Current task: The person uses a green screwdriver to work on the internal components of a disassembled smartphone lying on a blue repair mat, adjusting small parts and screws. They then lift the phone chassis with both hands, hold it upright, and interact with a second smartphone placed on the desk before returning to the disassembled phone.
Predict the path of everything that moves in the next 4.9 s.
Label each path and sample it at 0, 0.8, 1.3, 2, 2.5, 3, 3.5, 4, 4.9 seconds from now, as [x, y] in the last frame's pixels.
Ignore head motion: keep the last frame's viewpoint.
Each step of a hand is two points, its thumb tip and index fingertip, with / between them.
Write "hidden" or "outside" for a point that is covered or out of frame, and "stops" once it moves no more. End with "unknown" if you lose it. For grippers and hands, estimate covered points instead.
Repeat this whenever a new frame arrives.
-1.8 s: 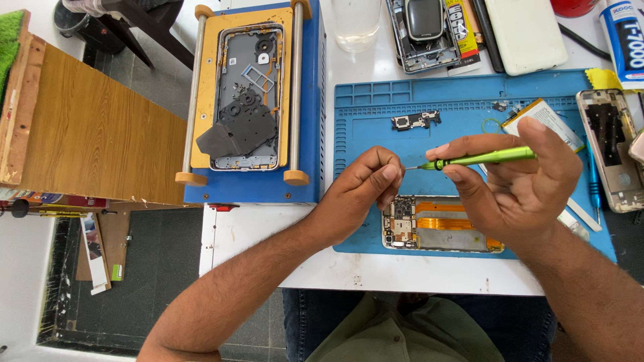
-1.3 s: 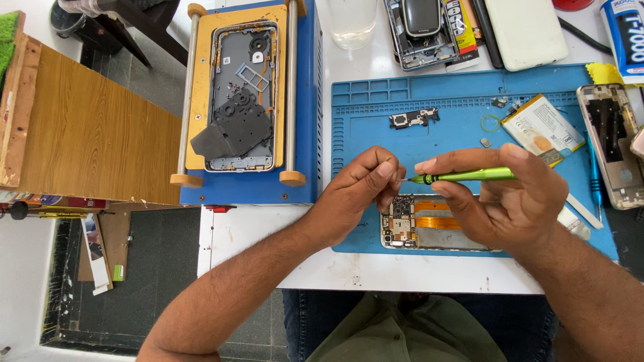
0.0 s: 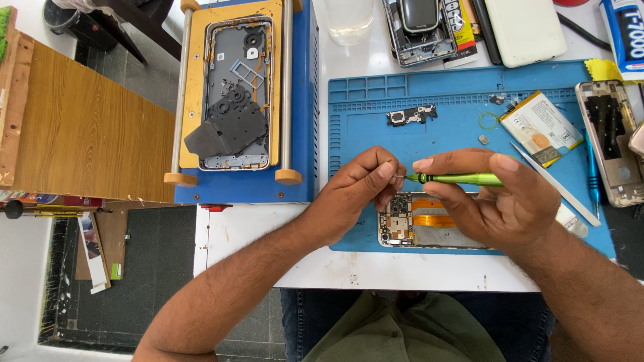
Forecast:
green screwdriver: [458, 178] [451, 172] [443, 169] [415, 178] [412, 180] [405, 187] [408, 182] [409, 178] [409, 176]
opened phone chassis with orange flex cables: [437, 220] [437, 220] [437, 220] [438, 227] [439, 228] [438, 228] [436, 228] [433, 227] [416, 224]
left hand: [384, 163]/[393, 183] [379, 160]/[396, 180] [389, 251]/[386, 199] [428, 321]/[406, 294] [429, 319]/[412, 295] [429, 317]/[413, 293] [425, 315]/[410, 294] [422, 315]/[406, 294] [424, 311]/[410, 290]
right hand: [434, 190]/[489, 149] [433, 186]/[477, 135] [432, 180]/[443, 133] [409, 194]/[407, 157] [406, 197]/[403, 161] [415, 204]/[401, 164] [405, 199]/[393, 156] [411, 195]/[393, 150] [393, 201]/[369, 167]

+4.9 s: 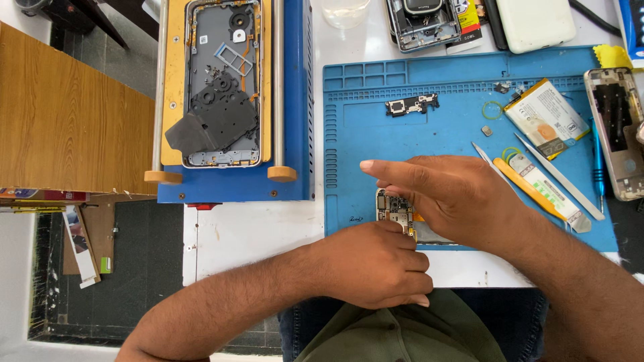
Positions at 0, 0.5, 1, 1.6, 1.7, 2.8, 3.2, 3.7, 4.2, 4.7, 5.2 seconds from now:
green screwdriver: [411, 171] [411, 169] [435, 106] [471, 107] [467, 91] [467, 91] [467, 91] hidden hidden hidden hidden
opened phone chassis with orange flex cables: [415, 217] [437, 226] [435, 212] [438, 213] [443, 207] [415, 131] [418, 136] [431, 117] [430, 122] stops
left hand: [423, 306]/[409, 285] [416, 244]/[390, 233] [393, 271]/[386, 176] [394, 249]/[391, 183] [396, 236]/[396, 172] [413, 136]/[410, 96] [414, 141]/[414, 102] [429, 172]/[408, 104] [425, 173]/[420, 121] [424, 172]/[419, 122] [420, 158]/[418, 122]
right hand: [392, 195]/[368, 161] [399, 179]/[389, 123] [432, 124]/[440, 83] [433, 122]/[448, 90] [420, 150]/[424, 122] [428, 118]/[435, 75] [422, 130]/[434, 79] [435, 109]/[459, 52] [432, 114]/[462, 42] [428, 122]/[462, 39] [425, 127]/[461, 39]

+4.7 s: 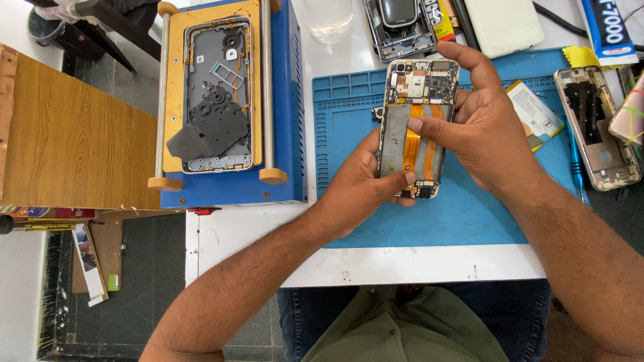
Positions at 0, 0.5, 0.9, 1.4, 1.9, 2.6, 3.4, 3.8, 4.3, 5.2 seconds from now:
opened phone chassis with orange flex cables: [417, 129] [414, 128] [414, 131] [417, 131] [418, 130] [421, 130] [420, 133] [422, 131] [434, 118] [432, 119]
left hand: [413, 173]/[407, 127] [408, 160]/[406, 127] [408, 156]/[409, 130] [412, 161]/[408, 130] [413, 172]/[403, 124] [415, 172]/[403, 123] [406, 165]/[404, 131] [413, 171]/[402, 125] [403, 157]/[410, 127] [417, 182]/[415, 137]
right hand: [414, 126]/[440, 49] [411, 130]/[439, 48] [410, 128]/[437, 58] [412, 127]/[441, 61] [412, 125]/[442, 61] [417, 119]/[444, 59] [416, 121]/[442, 62] [418, 118]/[445, 58] [432, 107]/[463, 46] [429, 106]/[461, 43]

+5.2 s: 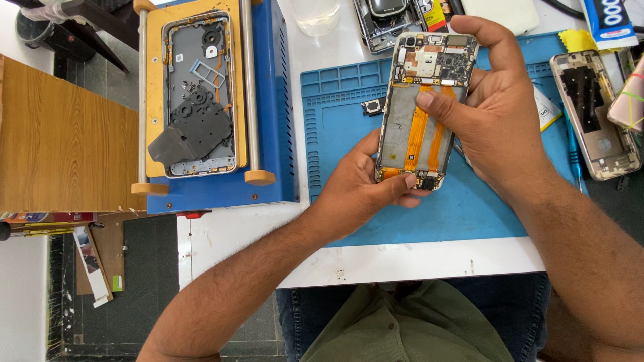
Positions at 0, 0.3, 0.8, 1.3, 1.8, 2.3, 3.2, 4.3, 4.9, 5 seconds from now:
opened phone chassis with orange flex cables: [426, 111] [428, 110] [431, 107] [429, 108] [423, 112] [420, 112] [401, 106] [398, 110] stops
left hand: [412, 176]/[409, 129] [415, 178]/[410, 129] [390, 165]/[412, 127] [406, 175]/[414, 127] [408, 178]/[404, 120] [407, 178]/[400, 116] [396, 168]/[390, 114] [392, 169]/[385, 117] stops
right hand: [422, 97]/[453, 30] [422, 95]/[455, 27] [428, 90]/[456, 23] [424, 90]/[453, 20] [425, 94]/[449, 25] [422, 94]/[447, 26] outside outside outside outside

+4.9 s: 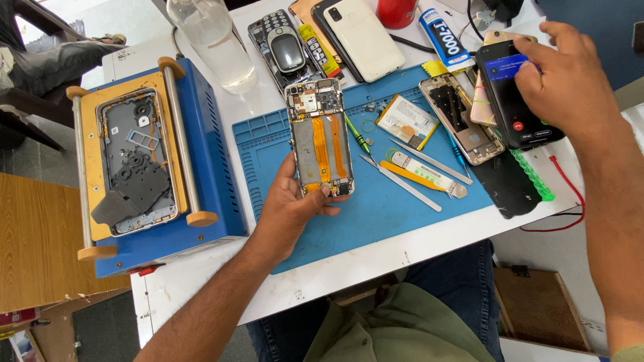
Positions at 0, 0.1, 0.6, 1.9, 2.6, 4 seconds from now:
opened phone chassis with orange flex cables: [320, 139] [323, 140] [321, 140] [325, 140] [311, 126] [302, 124]
left hand: [327, 189]/[310, 146] [328, 190]/[313, 147] [329, 192]/[313, 147] [331, 189]/[316, 147] [326, 174]/[309, 136] [316, 171]/[305, 139]
right hand: [531, 68]/[523, 45] [544, 77]/[536, 60] [561, 86]/[542, 60] [494, 161]/[501, 116] [337, 129]/[332, 92] [324, 182]/[322, 95]

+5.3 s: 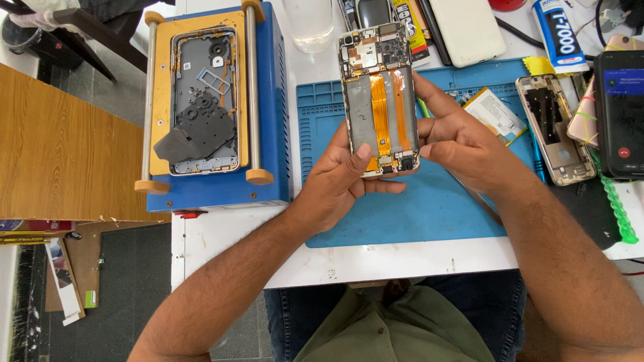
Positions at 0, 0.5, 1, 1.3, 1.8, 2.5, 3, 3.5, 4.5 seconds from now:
left hand: [362, 143]/[377, 110] [350, 136]/[386, 120] [368, 160]/[383, 120] [368, 165]/[381, 120] [365, 163]/[380, 118] [347, 132]/[385, 134] [360, 157]/[359, 102] [368, 159]/[359, 100] [366, 157]/[349, 98]
right hand: [425, 155]/[403, 78] [423, 157]/[405, 75] [422, 155]/[406, 79] [424, 155]/[407, 78] [427, 157]/[405, 79] [419, 163]/[404, 87] [428, 149]/[416, 68] [427, 148]/[414, 71] [441, 139]/[417, 78]

